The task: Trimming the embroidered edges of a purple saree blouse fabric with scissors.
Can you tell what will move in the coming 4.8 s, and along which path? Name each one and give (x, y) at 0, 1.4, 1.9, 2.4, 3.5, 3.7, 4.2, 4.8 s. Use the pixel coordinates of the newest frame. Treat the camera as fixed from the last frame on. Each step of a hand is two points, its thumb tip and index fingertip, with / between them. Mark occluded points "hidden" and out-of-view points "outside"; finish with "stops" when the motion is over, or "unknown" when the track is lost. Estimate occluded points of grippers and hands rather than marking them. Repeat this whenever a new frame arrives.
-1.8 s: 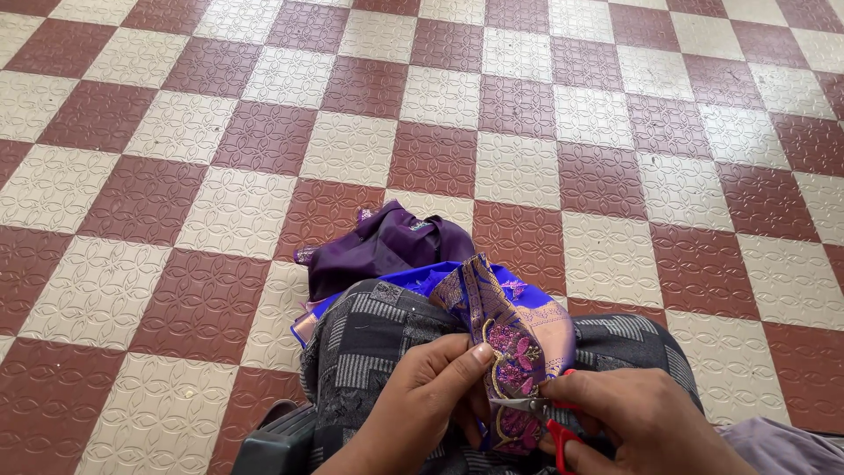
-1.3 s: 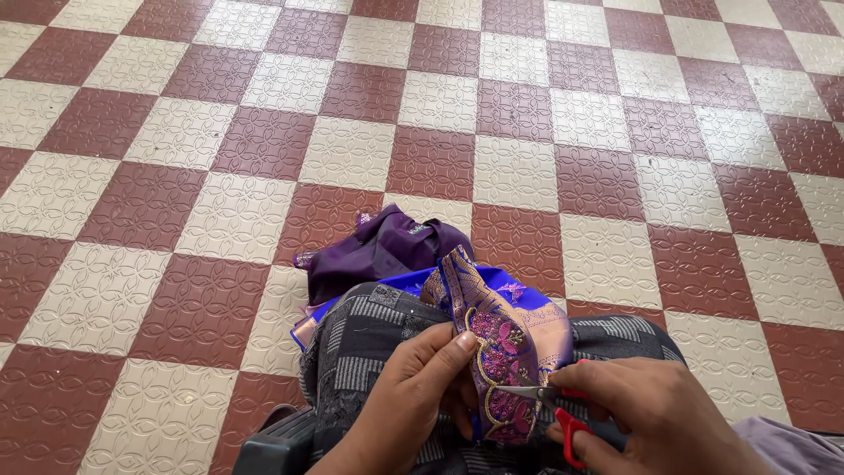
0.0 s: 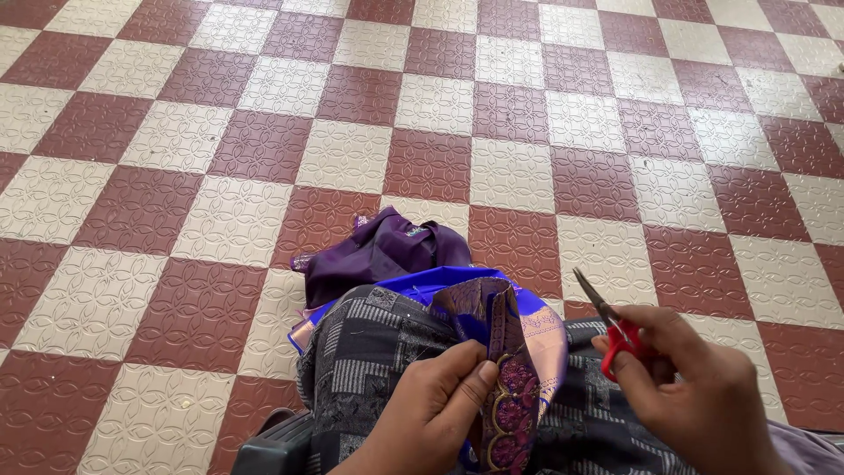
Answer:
small red-handled scissors: (613, 326) (573, 368) (544, 394) (579, 364) (653, 297) (652, 298) (629, 307) (592, 314)
blue and gold fabric with pink embroidery: (501, 330) (503, 323) (496, 327) (495, 328) (492, 333) (489, 332) (466, 319) (439, 304)
left hand: (489, 372)/(477, 390) (493, 370)/(501, 352) (487, 367)/(487, 370) (489, 367)/(488, 373) (434, 323)/(466, 302) (432, 323)/(463, 305) (399, 303)/(411, 282) (343, 278)/(358, 284)
right hand: (610, 362)/(614, 318) (581, 391)/(565, 351) (560, 428)/(543, 377) (577, 390)/(569, 350) (634, 301)/(619, 272) (630, 306)/(619, 286) (606, 313)/(594, 286) (571, 334)/(564, 308)

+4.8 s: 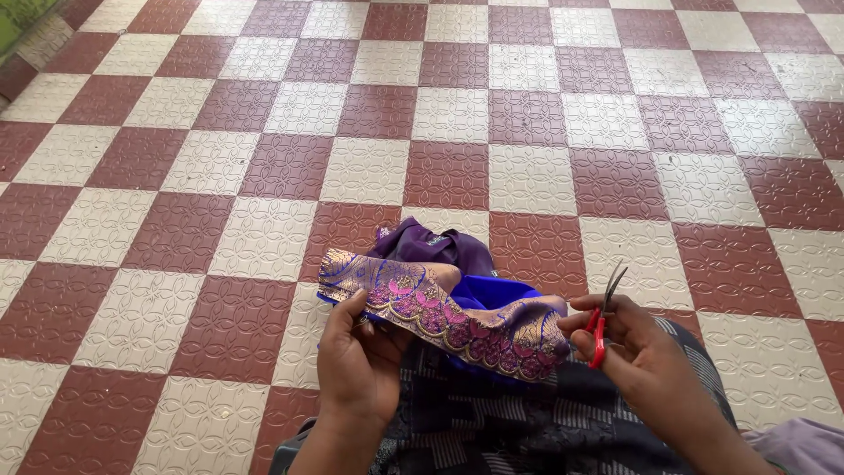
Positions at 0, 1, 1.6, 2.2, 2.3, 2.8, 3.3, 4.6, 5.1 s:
small red-handled scissors: (603, 317) (546, 365) (573, 418) (591, 371) (600, 353) (551, 406) (572, 384) (566, 346) (841, 346)
blue and gold fabric with pink embroidery: (448, 314) (456, 307) (453, 331) (447, 334) (450, 334) (449, 337) (447, 336) (429, 332) (397, 349)
left hand: (354, 294)/(368, 299) (391, 335)/(433, 309) (471, 357)/(488, 350) (476, 361)/(501, 355) (477, 360)/(499, 356) (475, 364)/(494, 363) (475, 365)/(494, 360) (355, 430)/(405, 367) (278, 416)/(323, 361)
right hand: (582, 338)/(574, 312) (530, 364)/(552, 340) (527, 401)/(547, 382) (576, 368)/(580, 352) (587, 373)/(589, 342) (543, 434)/(550, 396) (570, 401)/(563, 370) (497, 344)/(547, 321) (773, 312)/(809, 316)

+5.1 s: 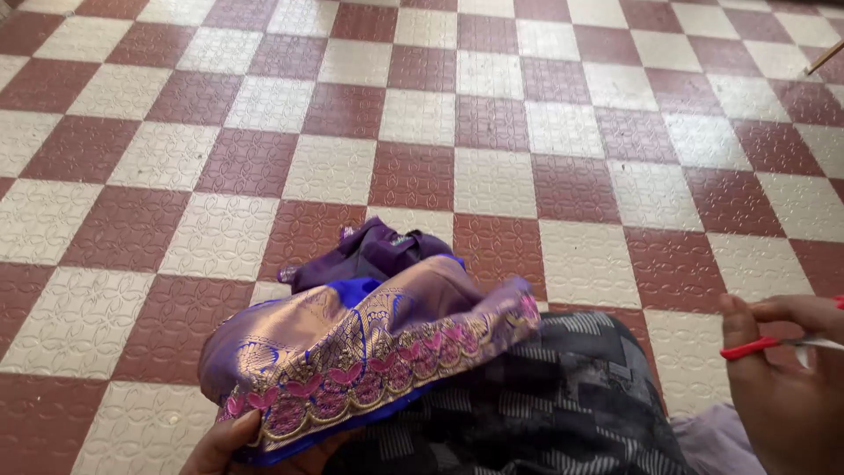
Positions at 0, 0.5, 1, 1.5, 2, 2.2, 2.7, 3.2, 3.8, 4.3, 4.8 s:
small red-handled scissors: (783, 343) (508, 359) (570, 274) outside (770, 415) (734, 400) (699, 399) (676, 398) (485, 441) (677, 384) (693, 388)
blue and gold fabric with pink embroidery: (369, 350) (352, 384) (381, 364) (532, 351) (513, 369) (513, 368) (511, 367) (508, 365) (521, 358) (492, 352) (483, 345)
left hand: (245, 420)/(294, 363) (304, 464)/(317, 445) (370, 456)/(367, 413) (451, 436)/(481, 423) (449, 452)/(446, 420) (452, 457)/(457, 434) (456, 459)/(462, 436) (456, 455)/(463, 437) (452, 448)/(459, 422) (432, 432)/(436, 414) (418, 430)/(422, 402)
right hand: (725, 312)/(756, 315) (482, 373)/(485, 335) (543, 284)/(545, 257) (820, 396)/(831, 386) (744, 433)/(768, 396) (713, 412)/(736, 374) (684, 418)/(695, 374) (664, 415)/(674, 373) (491, 454)/(470, 415) (669, 401)/(648, 366) (709, 401)/(687, 362)

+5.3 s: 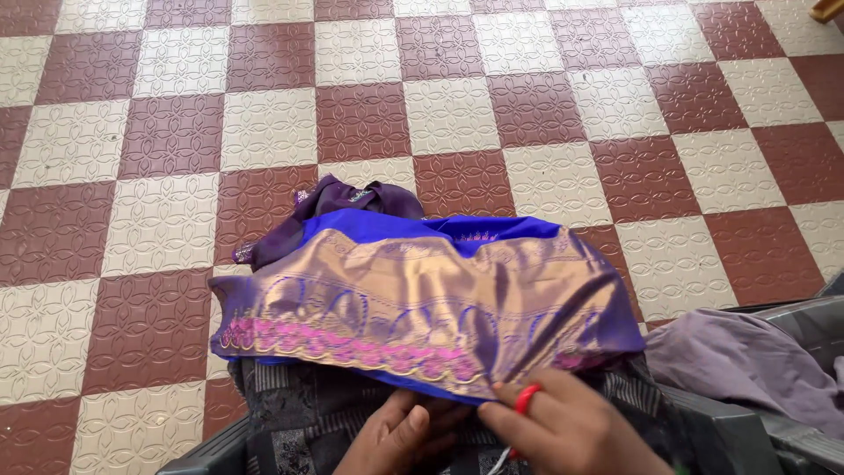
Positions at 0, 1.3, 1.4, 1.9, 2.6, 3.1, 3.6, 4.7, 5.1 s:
small red-handled scissors: (516, 425) (699, 327) (678, 337) (660, 365) (675, 326) (583, 408) (647, 399) (695, 365) (706, 362)
blue and gold fabric with pink embroidery: (435, 301) (451, 317) (445, 312) (441, 310) (434, 309) (430, 301) stops
left hand: (410, 403)/(434, 372) (335, 334)/(408, 325) (425, 344)/(468, 345) (416, 353)/(425, 363) (506, 332)/(541, 336) (480, 315)/(543, 331) (447, 314)/(515, 310) (466, 333)/(517, 326) (470, 339)/(518, 332)
right hand: (517, 437)/(494, 405) (646, 352)/(640, 329) (622, 360)/(618, 336) (617, 376)/(617, 350) (617, 325)/(624, 295) (567, 380)/(567, 362) (580, 376)/(603, 335) (636, 336)/(657, 324) (648, 336)/(675, 331)

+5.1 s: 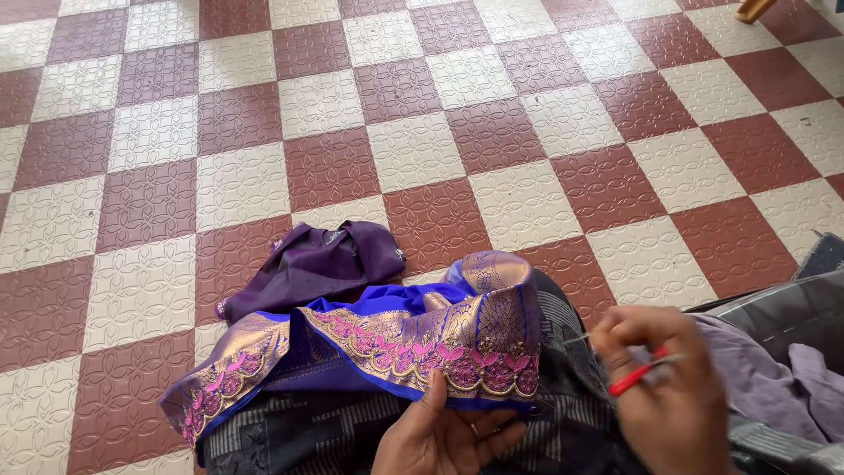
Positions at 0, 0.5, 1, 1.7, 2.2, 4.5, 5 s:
small red-handled scissors: (646, 368) (559, 415) (614, 337) (581, 398) (577, 379) (458, 393) (494, 424)
blue and gold fabric with pink embroidery: (382, 340) (374, 336) (374, 342) (393, 346) (395, 348) hidden (370, 361)
left hand: (431, 374)/(479, 359) (388, 372)/(459, 348) (422, 387)/(466, 368) (333, 367)/(373, 344) (301, 386)/(376, 345) unknown
right hand: (592, 348)/(613, 341) (519, 397)/(528, 367) (577, 334)/(590, 292) (574, 384)/(541, 359) (578, 377)/(544, 341) (442, 418)/(427, 377) (485, 424)/(464, 408)

